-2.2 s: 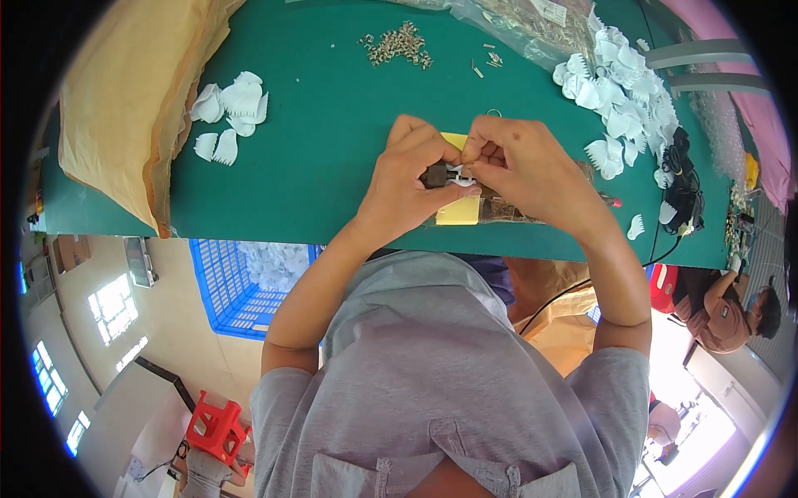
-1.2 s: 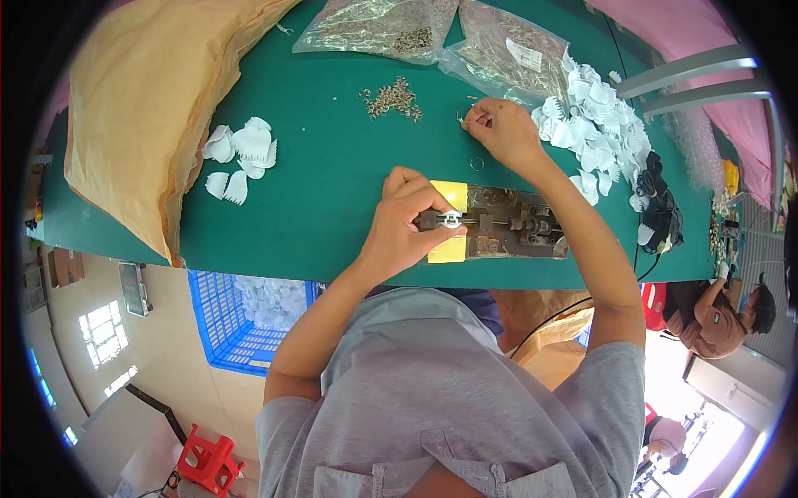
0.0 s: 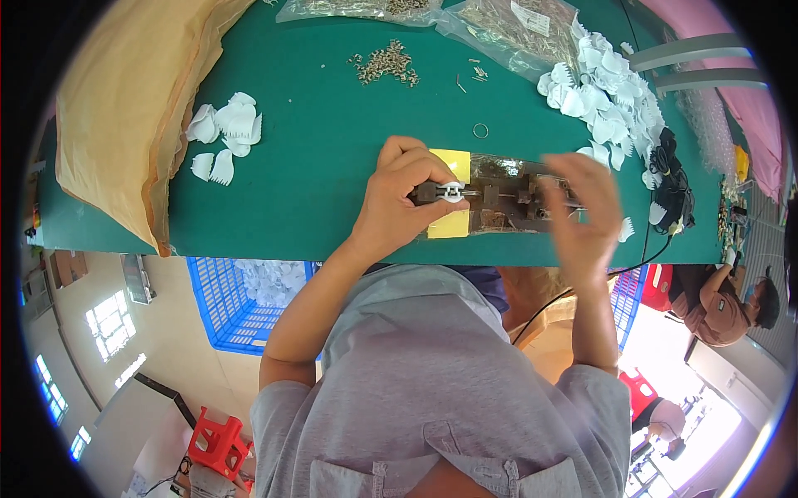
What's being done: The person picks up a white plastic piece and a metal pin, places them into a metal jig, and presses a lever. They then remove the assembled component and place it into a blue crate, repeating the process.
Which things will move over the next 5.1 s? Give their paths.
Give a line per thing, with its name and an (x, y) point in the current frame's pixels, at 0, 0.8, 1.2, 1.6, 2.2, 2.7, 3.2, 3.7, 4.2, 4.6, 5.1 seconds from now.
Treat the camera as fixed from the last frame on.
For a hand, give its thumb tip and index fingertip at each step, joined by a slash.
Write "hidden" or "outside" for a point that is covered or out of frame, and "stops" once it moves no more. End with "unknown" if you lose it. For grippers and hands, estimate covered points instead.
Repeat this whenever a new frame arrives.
white plastic hair claw clip: (451, 192) (444, 192) (449, 188) (423, 202) hidden hidden hidden hidden hidden hidden hidden
red-handled jig lever: hidden (627, 211) (625, 211) (607, 209) stops
white toothed clip half: (222, 167) (222, 167) (222, 167) (222, 167) (225, 162) (453, 228) (453, 212) (452, 198) stops
thin metal pin: (460, 85) (460, 85) (460, 85) (460, 85) (460, 85) (460, 85) (464, 131) (467, 190) (469, 191) hidden hidden
left hand: (457, 206)/(446, 185) (450, 201)/(446, 184) (455, 203)/(445, 187) (434, 220)/(414, 196) (236, 161)/(221, 158) (438, 231)/(445, 217) (443, 210)/(448, 202) (436, 203)/(444, 175) (438, 207)/(438, 177) (441, 206)/(436, 177) (449, 206)/(442, 180)
right hand: (548, 184)/(551, 164) (668, 183)/(645, 179) (668, 176)/(647, 186) (645, 181)/(640, 197) (640, 183)/(629, 189) (493, 104)/(492, 94) (458, 92)/(465, 89) (475, 195)/(476, 189) (477, 198)/(481, 189) (486, 140)/(486, 131) (429, 84)/(423, 73)

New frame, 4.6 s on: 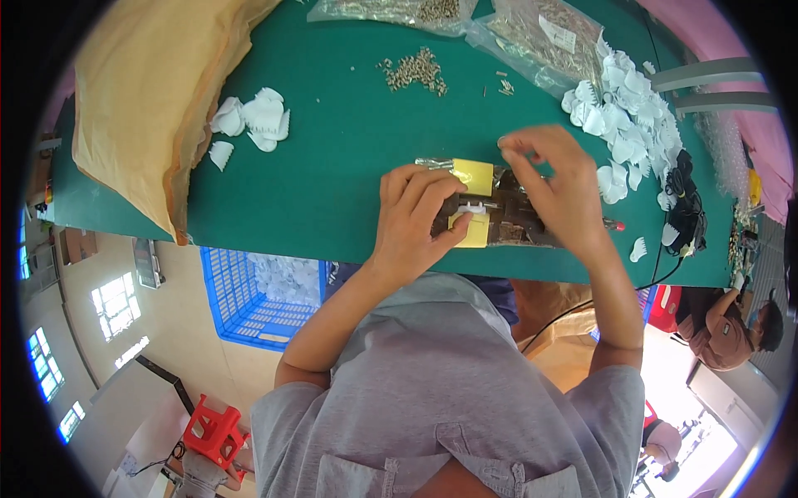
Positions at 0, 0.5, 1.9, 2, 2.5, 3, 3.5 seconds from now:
left hand: (462, 218)/(459, 189) (469, 218)/(464, 192) (464, 218)/(458, 162) (464, 217)/(456, 158) (465, 219)/(463, 162) (466, 218)/(465, 162) (467, 216)/(469, 191)
right hand: (510, 156)/(510, 147) (456, 96)/(450, 84) (491, 196)/(488, 187) (489, 200)/(486, 193) (496, 106)/(493, 100) (485, 98)/(493, 97) (505, 134)/(505, 124)

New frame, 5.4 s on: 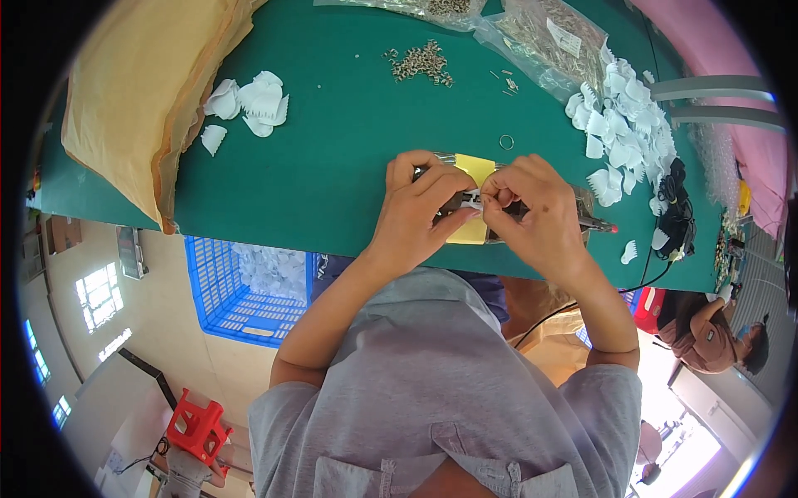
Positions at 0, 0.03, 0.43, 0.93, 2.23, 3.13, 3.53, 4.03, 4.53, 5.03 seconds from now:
right hand: (489, 204)/(493, 194) (489, 204)/(494, 195) (487, 209)/(493, 201) (493, 199)/(487, 184) (492, 202)/(488, 190) (487, 207)/(489, 197) (487, 194)/(489, 186) (482, 191)/(491, 187) (484, 195)/(493, 191) (629, 231)/(623, 222)

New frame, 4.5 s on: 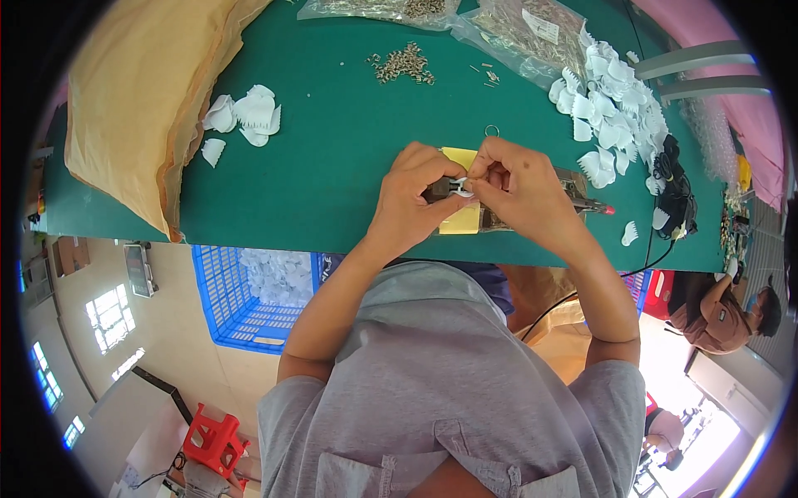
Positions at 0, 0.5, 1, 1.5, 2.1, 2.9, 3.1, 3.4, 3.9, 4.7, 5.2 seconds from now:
red-handled jig lever: (606, 210) (607, 211) (619, 208) (630, 213) (602, 206) (609, 211) stops
white toothed clip half: hidden hidden hidden hidden hidden (430, 150) (481, 184) (473, 212) (589, 104) hidden hidden
white toothed clip half: hidden hidden hidden hidden hidden hidden hidden (452, 207) (467, 220) (462, 197) (460, 195)
left hand: (468, 201)/(456, 182) (466, 198)/(459, 184) (463, 196)/(452, 183) (464, 196)/(460, 184) (298, 259)/(281, 232) (400, 181)/(410, 172) (452, 211)/(453, 173) (446, 214)/(446, 197) (446, 219)/(459, 213) (447, 202)/(448, 153) (451, 205)/(453, 177)
right hand: (473, 185)/(481, 181) (627, 212)/(620, 204) (644, 181)/(623, 193) (634, 198)/(621, 201) (624, 187)/(611, 182) (510, 192)/(520, 153) (484, 192)/(484, 167) (475, 219)/(465, 199) (584, 110)/(584, 95) (475, 193)/(462, 175) (475, 201)/(482, 185)

